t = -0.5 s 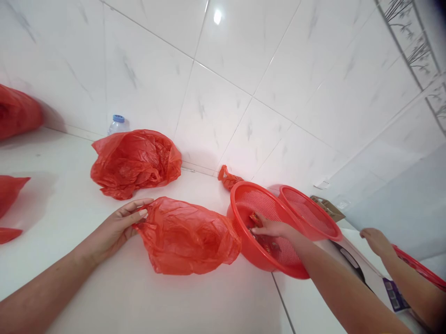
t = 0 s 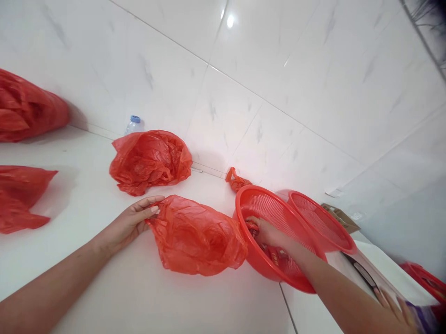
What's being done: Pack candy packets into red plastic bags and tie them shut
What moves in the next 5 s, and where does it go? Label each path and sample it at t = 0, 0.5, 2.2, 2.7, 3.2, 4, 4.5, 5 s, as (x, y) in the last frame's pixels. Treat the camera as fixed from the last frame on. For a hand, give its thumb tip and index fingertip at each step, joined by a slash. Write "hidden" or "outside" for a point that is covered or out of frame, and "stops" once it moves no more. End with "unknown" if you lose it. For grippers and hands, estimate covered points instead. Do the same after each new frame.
red plastic colander: (279, 238) (279, 238) (279, 238) (279, 238) (279, 238) (279, 238) (286, 242) (315, 278)
handful of candy packets: hidden (261, 198) (190, 241) stops

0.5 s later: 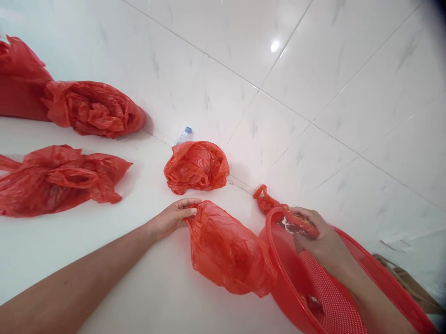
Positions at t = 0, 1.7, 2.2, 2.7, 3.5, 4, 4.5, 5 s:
red plastic colander: (314, 283) (314, 283) (314, 283) (314, 283) (314, 283) (320, 285) outside outside
handful of candy packets: (298, 224) (218, 248) stops

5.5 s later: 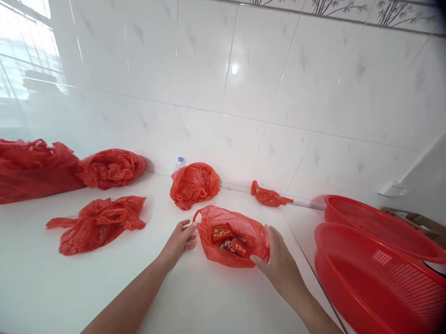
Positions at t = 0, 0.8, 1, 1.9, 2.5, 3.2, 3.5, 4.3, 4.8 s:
red plastic bag: (232, 238) (243, 214) (244, 215) (239, 217) (240, 214) (237, 217) (239, 217) (238, 218) (238, 223)
left hand: (196, 225)/(193, 222) (224, 172)/(222, 175) (219, 173)/(216, 176) (211, 185)/(207, 188) (207, 208)/(204, 187) (224, 203)/(227, 204) (227, 203)/(232, 203) stops
right hand: (257, 252)/(266, 226) (287, 202)/(282, 206) (285, 193)/(280, 196) (273, 173)/(277, 162) (270, 214)/(273, 203) (254, 211)/(252, 206) (258, 203)/(250, 203) (254, 205)/(255, 206) (254, 203)/(253, 209)

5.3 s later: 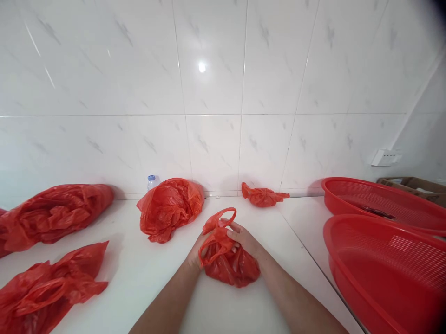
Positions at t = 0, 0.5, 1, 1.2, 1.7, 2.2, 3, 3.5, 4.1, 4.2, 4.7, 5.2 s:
red plastic bag: (230, 257) (233, 255) (232, 257) (232, 256) (230, 256) (230, 255) (228, 250) (215, 274) outside (59, 333) (78, 304) (78, 304)
red plastic bag: hidden hidden hidden hidden hidden hidden hidden hidden hidden hidden (164, 225) (166, 214)
left hand: (223, 232)/(228, 235) (234, 240)/(224, 216) (218, 225)/(226, 228) (219, 225)/(224, 227) (225, 231)/(227, 229) (207, 224)/(213, 223) (207, 241)/(201, 226) (207, 266)/(216, 254) outside/(93, 308) outside/(98, 304) (147, 258)/(154, 243) (166, 235)/(169, 227)
right hand: (228, 231)/(222, 226) (233, 222)/(231, 227) (233, 228)/(227, 227) (235, 227)/(233, 233) (233, 236)/(234, 228) (239, 226)/(234, 222) (259, 222)/(258, 219) (241, 234)/(239, 237) (239, 240)/(236, 240) stops

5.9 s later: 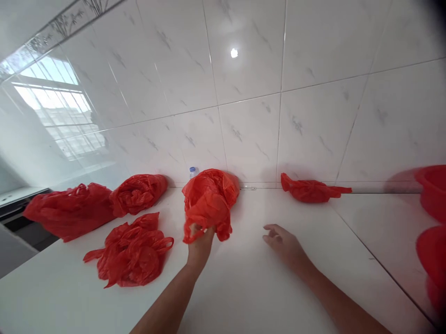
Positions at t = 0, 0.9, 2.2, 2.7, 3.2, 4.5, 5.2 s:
red plastic bag: (206, 213) (256, 242) (220, 211) (260, 227) (253, 239) (250, 234) (255, 240)
small crumpled red plastic bag: (223, 227) (292, 283) (280, 212) (274, 198) stops
left hand: (212, 222)/(211, 223) (229, 230)/(224, 233) (207, 227)/(209, 234) (244, 258)/(240, 247) (231, 238)/(231, 234) (213, 230)/(213, 228) (222, 230)/(224, 229)
right hand: (266, 238)/(264, 232) (303, 218)/(303, 219) (289, 206)/(285, 202) (270, 232)/(262, 230) (257, 238)/(262, 243) (301, 217)/(291, 220) (259, 243)/(260, 251)

